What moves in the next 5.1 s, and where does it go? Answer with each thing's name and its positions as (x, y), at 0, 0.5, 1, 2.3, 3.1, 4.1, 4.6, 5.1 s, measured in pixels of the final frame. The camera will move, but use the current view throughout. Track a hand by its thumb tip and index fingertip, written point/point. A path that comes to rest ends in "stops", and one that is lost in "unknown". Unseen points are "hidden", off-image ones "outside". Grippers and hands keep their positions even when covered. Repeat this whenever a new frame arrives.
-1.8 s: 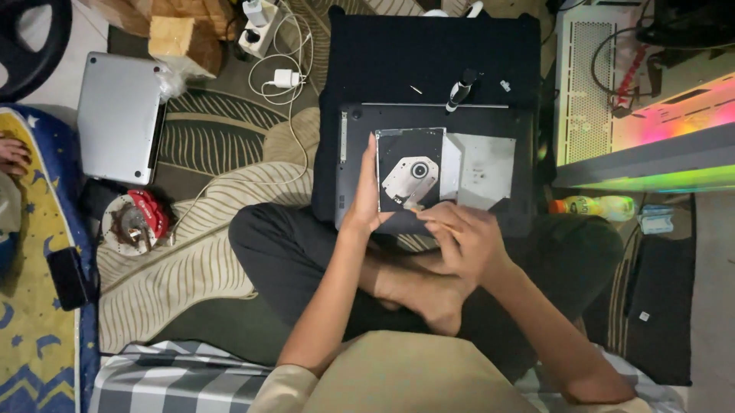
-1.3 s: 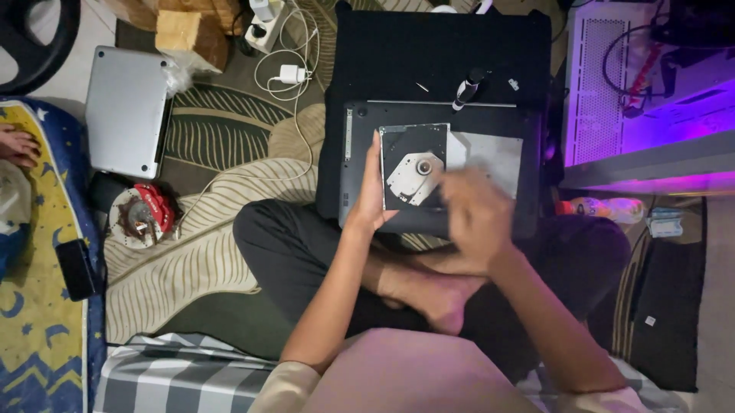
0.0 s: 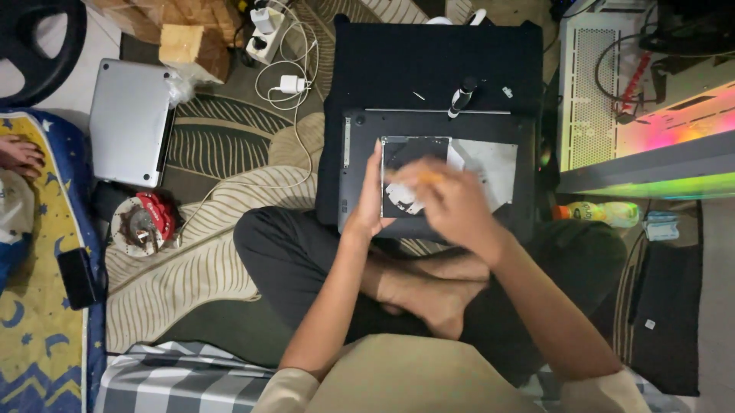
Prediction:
small orange brush: (426, 178) (455, 144) (472, 196) (432, 209) hidden (393, 208) (445, 158) (526, 192)
left hand: (373, 160)/(410, 174) (380, 137)/(417, 148) (375, 133)/(412, 140) (378, 141)/(425, 150) (374, 136)/(413, 149) (382, 137)/(411, 144) (381, 131)/(419, 144) (365, 136)/(408, 144)
right hand: (412, 180)/(401, 184) (455, 149)/(443, 148) (450, 194)/(443, 201) (440, 207)/(421, 184) (432, 188)/(431, 191) (409, 218)/(403, 222) (458, 161)/(449, 162) (527, 178)/(503, 185)

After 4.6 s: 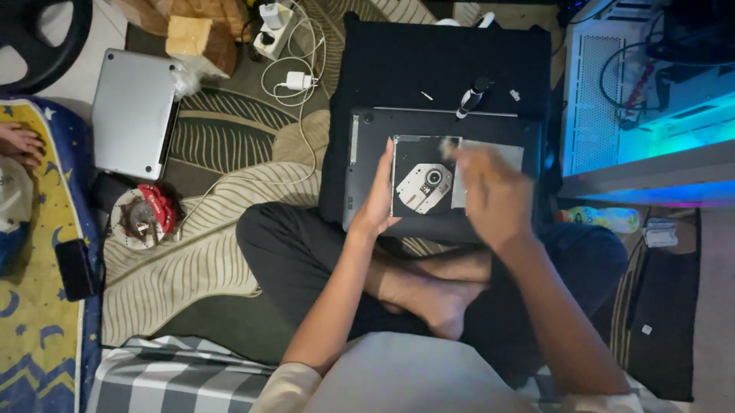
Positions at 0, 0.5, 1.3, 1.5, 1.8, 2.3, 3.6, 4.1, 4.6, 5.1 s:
black and silver optical disc drive: (425, 177) (423, 170) (422, 167) (421, 166) (423, 164) (423, 164) (444, 160) (437, 160) (439, 163) (452, 162)
small orange brush: (462, 157) (536, 193) (489, 177) stops
left hand: (391, 130)/(426, 145) (374, 135)/(415, 145) (376, 129)/(428, 137) (377, 130)/(427, 139) (380, 128)/(427, 137) (377, 131)/(426, 138) (440, 175)/(438, 147) (442, 178)/(435, 145) (443, 182)/(430, 145) (445, 175)/(410, 138)
right hand: (466, 163)/(457, 164) (533, 181)/(508, 188) (527, 172)/(527, 165) (517, 174)/(515, 172) (518, 173)/(514, 171) (514, 174)/(512, 173) (493, 159)/(510, 145) (463, 180)/(499, 136) (458, 187)/(480, 138) (479, 178)/(480, 172)

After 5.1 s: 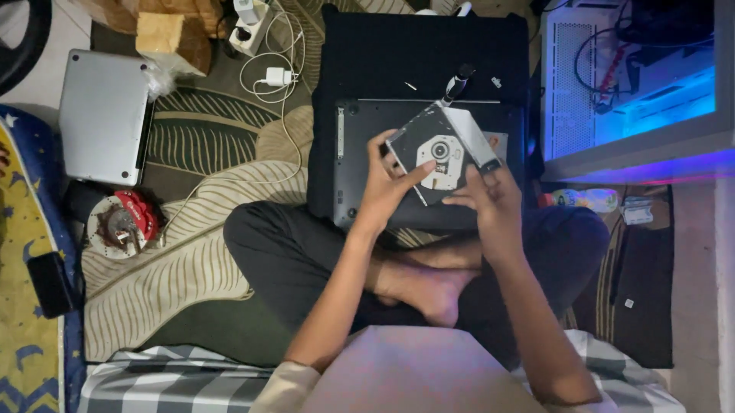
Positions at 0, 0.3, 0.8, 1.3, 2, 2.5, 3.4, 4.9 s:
black and silver optical disc drive: (441, 153) (459, 157) (463, 172) (465, 170) (467, 165) (488, 154) (424, 223) (422, 187)
left hand: (435, 166)/(397, 131) (452, 189)/(441, 152) (462, 200)/(432, 130) (462, 197)/(429, 129) (470, 188)/(445, 138) (486, 178)/(469, 139) (415, 244)/(395, 184) (422, 207)/(384, 161)
right hand: (468, 166)/(469, 161) (483, 177)/(487, 164) (490, 185)/(488, 172) (493, 179)/(491, 173) (493, 181)/(496, 164) (502, 191)/(502, 149) (479, 160)/(465, 167) (483, 70)/(484, 71)

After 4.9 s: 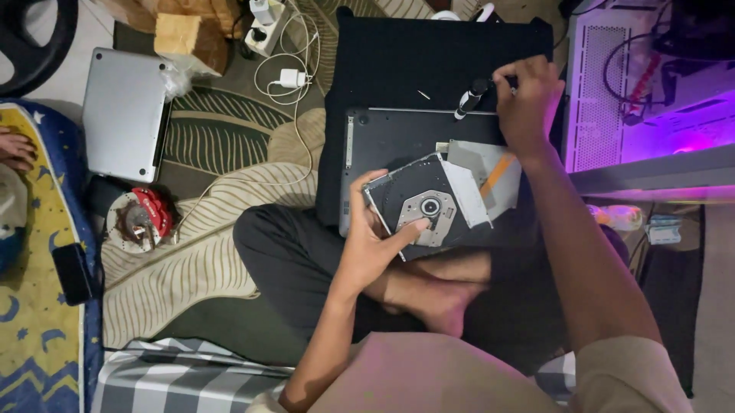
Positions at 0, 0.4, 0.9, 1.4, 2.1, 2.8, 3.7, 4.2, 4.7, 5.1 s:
black and silver optical disc drive: (425, 204) (402, 184) (400, 174) (395, 173) (321, 233) (334, 250) (390, 163) (388, 165) (393, 166) (451, 165)
small orange brush: (495, 176) (495, 176) (504, 200) (511, 212) (400, 144) (389, 65) stops
gray metal drive cover plate: (485, 177) (485, 177) (489, 197) (492, 208) (378, 124) (375, 55) stops
black and white screwdriver: (470, 100) (470, 100) (470, 100) (470, 100) (470, 100) (470, 100) (481, 85) (443, 42) (434, 62) (434, 62)
left hand: (424, 226)/(387, 175) (402, 201)/(376, 166) (396, 180)/(375, 154) (390, 180)/(373, 155) (313, 232)/(304, 208) (327, 253)/(325, 227) (400, 173)/(368, 143) (383, 165)/(367, 151) (372, 154)/(371, 144) (433, 152)/(434, 141)
right hand: (499, 76)/(500, 77) (519, 121)/(522, 119) (485, 201)/(528, 157) (492, 207)/(535, 193) (419, 123)/(413, 124) (399, 49)/(421, 42) (458, 94)/(463, 98) (430, 67)/(443, 55) (452, 96)/(453, 92) (492, 162)/(478, 178)

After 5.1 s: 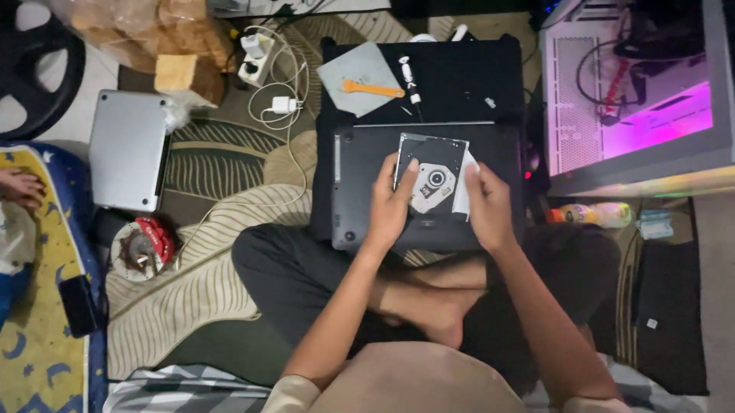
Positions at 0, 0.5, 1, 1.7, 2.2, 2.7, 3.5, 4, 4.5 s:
left hand: (415, 164)/(415, 154) (398, 165)/(411, 164) (423, 166)/(420, 158) (421, 171)/(419, 157) (420, 170)/(421, 157) (422, 168)/(423, 154) (418, 168)/(422, 156) (437, 165)/(436, 168) (437, 173)/(438, 163)
right hand: (473, 170)/(462, 187) (478, 163)/(469, 194) (483, 158)/(472, 196) stops

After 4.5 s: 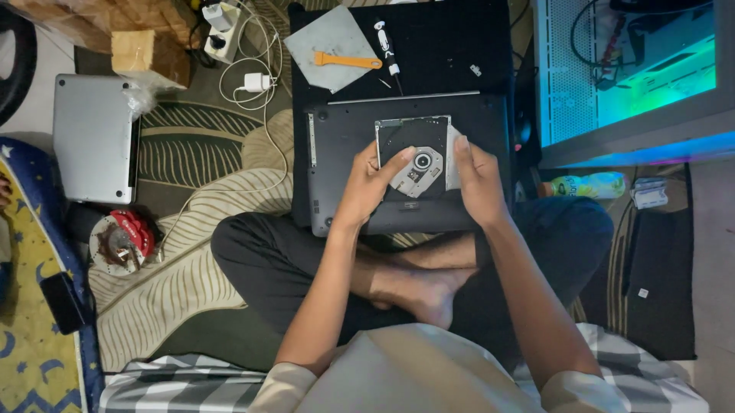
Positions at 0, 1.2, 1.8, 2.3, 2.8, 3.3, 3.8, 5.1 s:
black and silver optical disc drive: (416, 157) (410, 153) (420, 142) (418, 146) (418, 145) (438, 121) (427, 128) (421, 157)
left hand: (415, 152)/(415, 141) (407, 146)/(407, 140) (421, 159)/(410, 127) (418, 134)/(419, 146) (416, 131)/(416, 148) (431, 161)/(421, 136) (419, 145)/(410, 134) (433, 132)/(414, 136)
right hand: (457, 131)/(442, 177) (449, 146)/(447, 169) (455, 129)/(444, 152) (456, 139)/(453, 161) (459, 139)/(453, 159) (475, 128)/(464, 140) (456, 128)/(442, 136) (462, 134)/(439, 142)

